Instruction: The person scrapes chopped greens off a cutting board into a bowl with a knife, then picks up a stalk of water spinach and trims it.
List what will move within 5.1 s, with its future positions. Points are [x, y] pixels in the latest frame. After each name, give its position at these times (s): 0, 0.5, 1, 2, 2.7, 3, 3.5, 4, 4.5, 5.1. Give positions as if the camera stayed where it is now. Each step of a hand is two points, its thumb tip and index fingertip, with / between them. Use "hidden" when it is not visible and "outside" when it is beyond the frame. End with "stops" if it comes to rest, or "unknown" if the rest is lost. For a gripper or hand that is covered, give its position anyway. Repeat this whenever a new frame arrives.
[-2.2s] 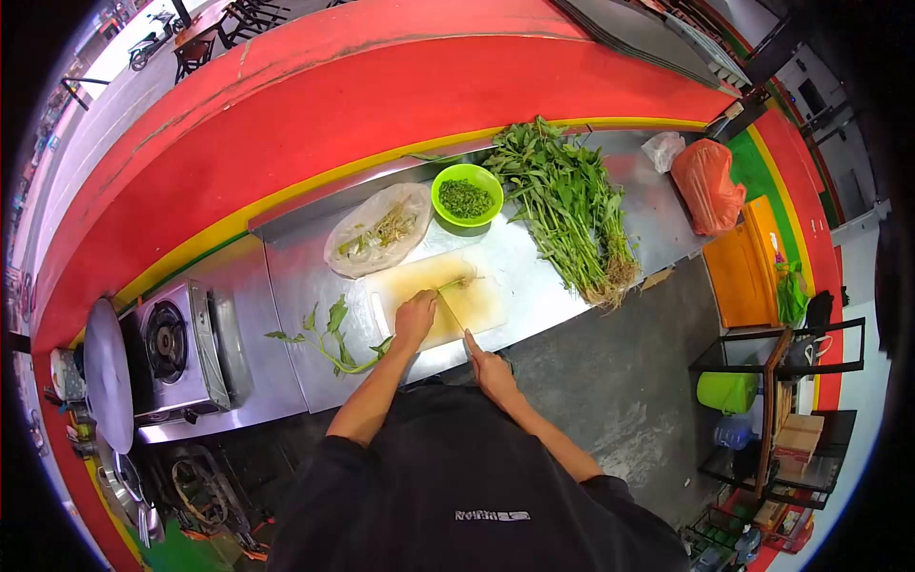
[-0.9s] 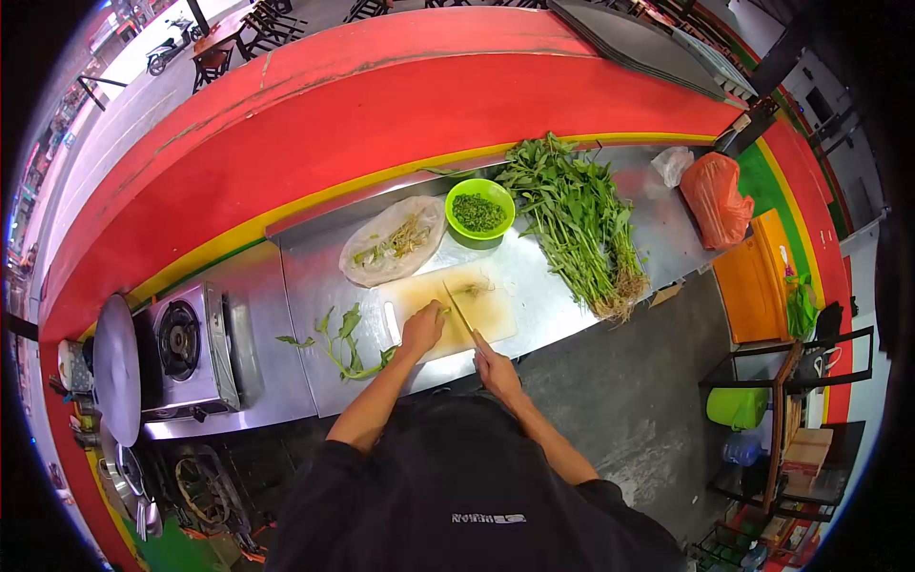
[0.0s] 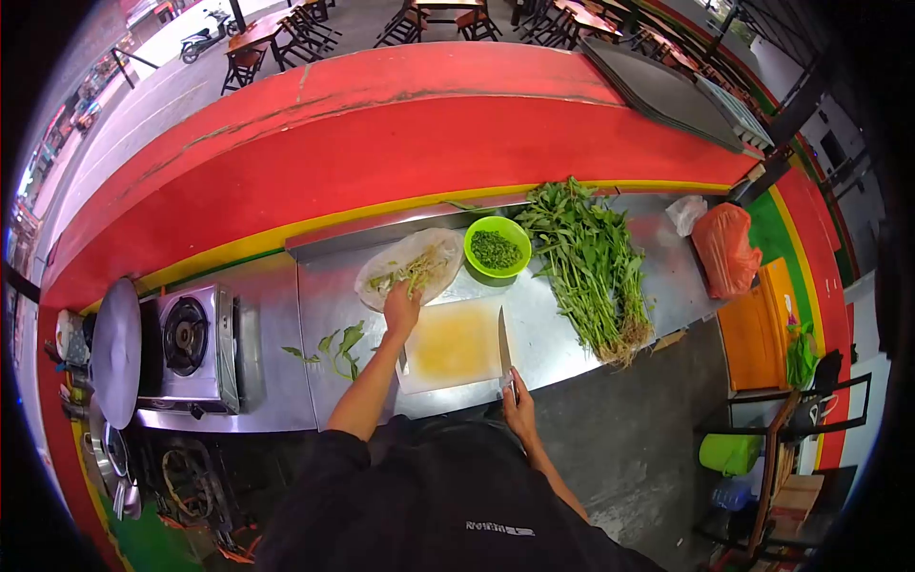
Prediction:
kitchen knife: [505, 350] [492, 351] [491, 356] [512, 351] [501, 378] [490, 380] [492, 380] [490, 380] [504, 379] [506, 375]
water spinach stalk: [350, 368] [334, 363] [369, 326] [435, 336] [459, 350] [458, 350] [460, 348] [472, 353] [480, 358] [471, 351]
left hand: [422, 286]/[415, 280] [403, 274]/[408, 277] [474, 317]/[477, 307] [469, 394]/[460, 386] [471, 400]/[465, 395] [468, 396]/[467, 394] [473, 394]/[473, 392] [478, 393]/[475, 389] [475, 393]/[464, 392] [472, 382]/[475, 384]
right hand: [505, 384]/[513, 364] [493, 383]/[500, 362] [492, 383]/[496, 369] [524, 384]/[523, 368] [528, 392]/[519, 389] [517, 389]/[509, 388] [519, 391]/[509, 391] [517, 393]/[506, 385] [531, 390]/[521, 390] [535, 388]/[524, 387]

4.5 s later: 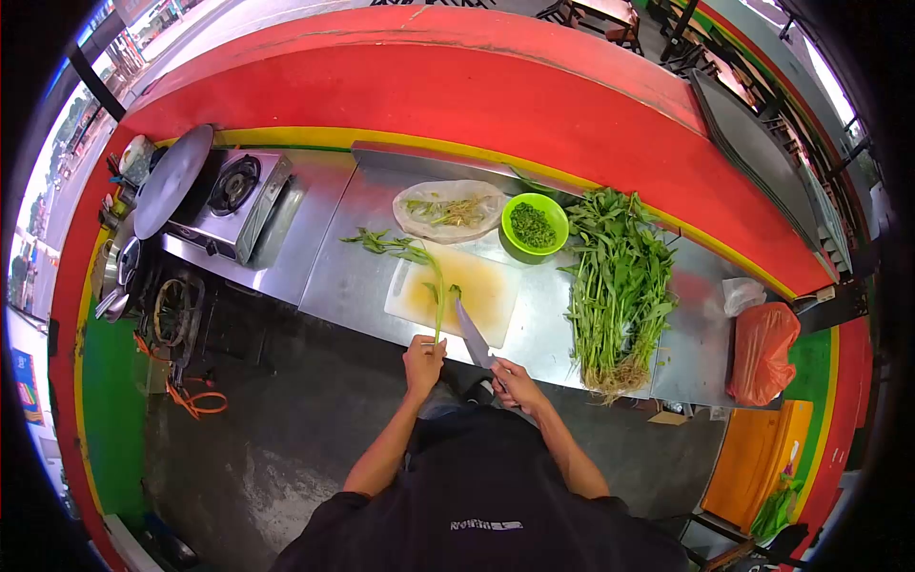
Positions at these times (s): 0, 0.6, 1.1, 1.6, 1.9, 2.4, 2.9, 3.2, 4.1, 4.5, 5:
water spinach stalk: [439, 279] [440, 276] [440, 277] [441, 275] [440, 274] [438, 275] [437, 285] [425, 298] [453, 308] [445, 315] [442, 315]
left hand: [442, 339]/[435, 335] [449, 333]/[452, 338] [450, 334]/[453, 339] [451, 331]/[456, 338] [451, 326]/[456, 334] [452, 327]/[456, 334] [440, 339]/[439, 343] [439, 356]/[442, 357] [459, 356]/[458, 357] [450, 368]/[447, 371] [450, 373]/[445, 376]

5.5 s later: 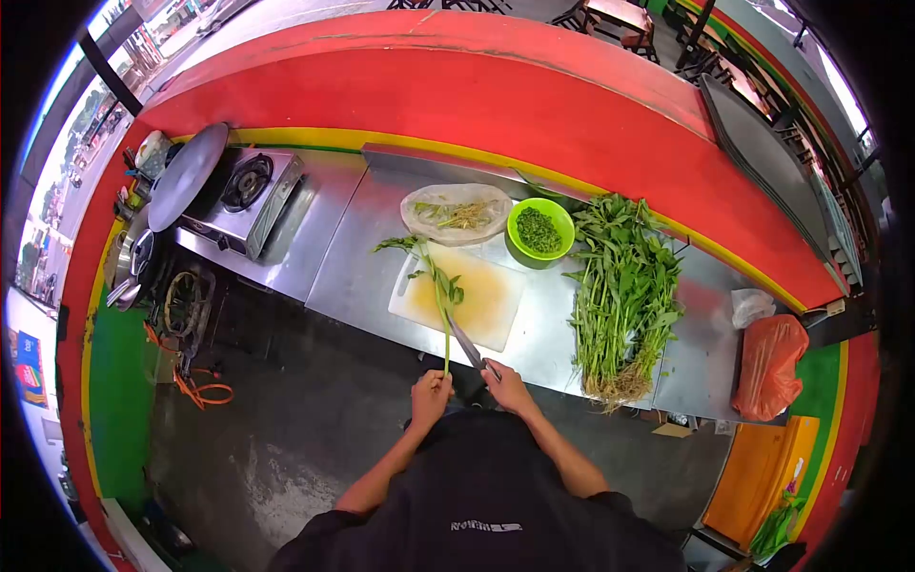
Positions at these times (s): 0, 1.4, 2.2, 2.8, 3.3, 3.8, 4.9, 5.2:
kitchen knife: [467, 346] [475, 340] [465, 350] [467, 350] [466, 349] [466, 345] [483, 343] [491, 349]
water spinach stalk: [445, 316] [441, 323] [445, 330] [447, 330] [445, 334] [426, 326] [454, 339] [455, 336]
left hand: [449, 372]/[447, 374] [442, 379]/[444, 377] [453, 391]/[453, 390] [459, 388]/[458, 388] [452, 391]/[457, 392] [431, 370]/[427, 372] [428, 394]/[432, 392] [435, 392]/[437, 389]
right hand: [482, 368]/[485, 358] [491, 366]/[486, 362] [481, 371]/[478, 364] [480, 371]/[481, 365] [480, 372]/[484, 358] [481, 369]/[480, 362] [492, 366]/[492, 359] [503, 369]/[503, 362]

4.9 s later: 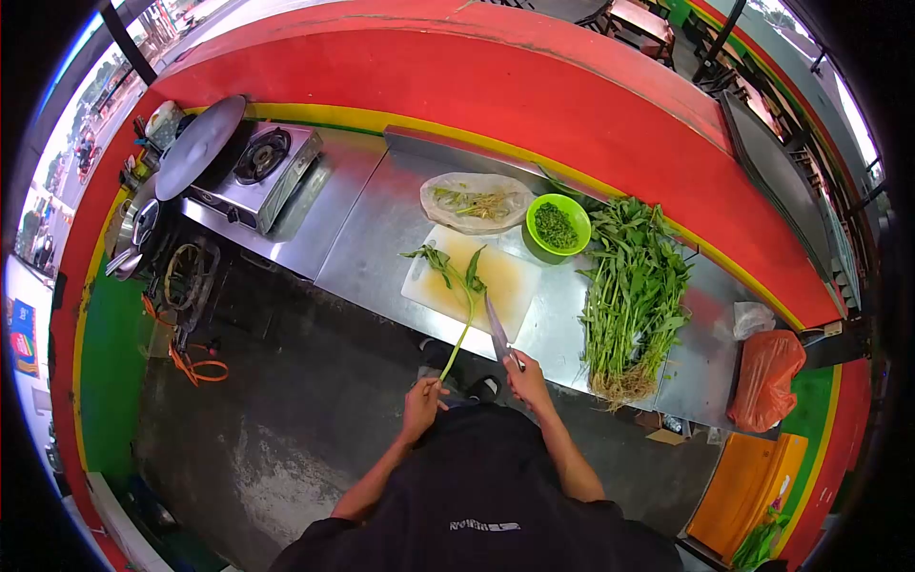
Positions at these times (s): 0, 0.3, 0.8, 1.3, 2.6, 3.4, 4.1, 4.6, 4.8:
kitchen knife: [497, 332] [505, 338] [493, 336] [491, 332] [491, 332] [482, 322] stops
water spinach stalk: [467, 326] [469, 324] [472, 323] [469, 322] [417, 254] [458, 328] stops
left hand: [438, 381]/[441, 379] [445, 379]/[447, 376] [450, 380]/[453, 379] [446, 378]/[453, 378] [416, 287]/[420, 287] [434, 385]/[431, 387] [441, 379]/[439, 382] stops
right hand: [506, 355]/[504, 348] [516, 360]/[515, 352] [505, 358]/[501, 352] [504, 358]/[505, 348] [503, 357]/[500, 351] [492, 345]/[492, 334] [496, 348]/[497, 339] [491, 351]/[488, 345] [490, 352]/[488, 345]

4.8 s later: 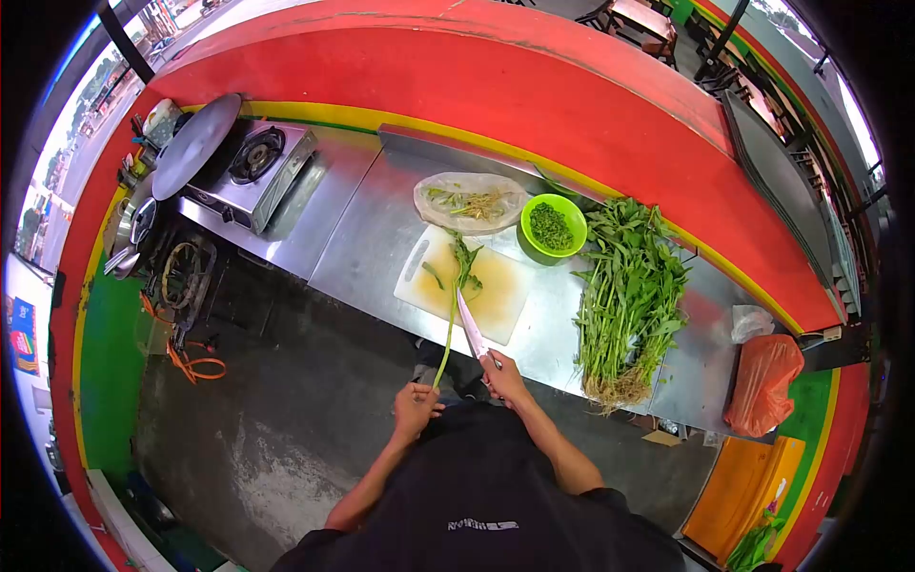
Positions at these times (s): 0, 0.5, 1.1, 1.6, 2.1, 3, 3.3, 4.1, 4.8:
water spinach stalk: [450, 326] [449, 328] [445, 328] [446, 333] [446, 334] [451, 339] [446, 340] [440, 344] [429, 346]
left hand: [436, 386]/[432, 387] [432, 386]/[428, 387] [422, 386]/[425, 389] [423, 391]/[426, 395] [424, 391]/[427, 396] [418, 389]/[428, 393] [416, 392]/[421, 393] [410, 399]/[412, 399] [408, 399]/[410, 400]
right hand: [481, 355]/[480, 348] [481, 352]/[488, 333] [487, 356]/[483, 348] [479, 345]/[476, 338] [478, 346]/[480, 333] [478, 348]/[483, 329] [482, 352]/[484, 342] [492, 347]/[498, 333] [489, 345]/[492, 327]

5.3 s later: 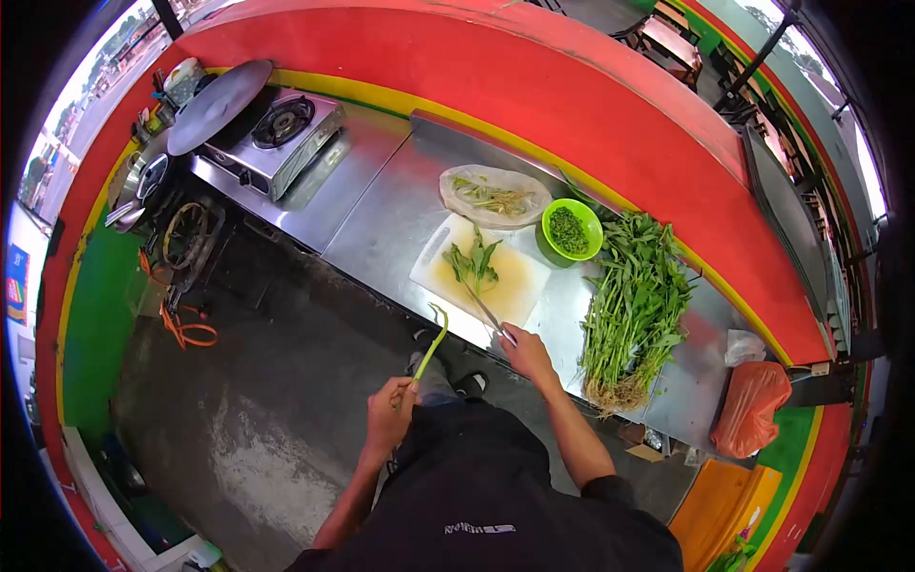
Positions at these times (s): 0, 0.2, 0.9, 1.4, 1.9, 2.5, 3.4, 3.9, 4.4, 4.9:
kitchen knife: [488, 313] [497, 316] [490, 289] [482, 285] [487, 299] [485, 298] [481, 281] [502, 269] [569, 282] [605, 293]
water spinach stalk: [432, 349] [416, 318] [455, 233] [469, 239] [462, 245] [472, 231] [462, 233] [479, 251] [529, 293] [554, 304]
small bunch of spinach leaves: [473, 265] [473, 265] [473, 266] [474, 259] [475, 260] [470, 254] [455, 252] stops
left hand: [414, 382]/[415, 382] [402, 359]/[406, 357] [458, 268]/[449, 264] [464, 265]/[462, 260] [461, 279]/[454, 272] [467, 270]/[460, 266] [447, 259]/[449, 256] [479, 248]/[484, 249] [519, 293]/[516, 261] [569, 335]/[576, 323]
right hand: [502, 336]/[506, 321] [504, 343]/[507, 334] [487, 315]/[495, 307] [481, 308]/[489, 301] [480, 331]/[488, 321] [478, 327]/[489, 319] [468, 306]/[462, 313] [471, 301]/[474, 306] [538, 322]/[546, 321] [580, 338]/[582, 338]

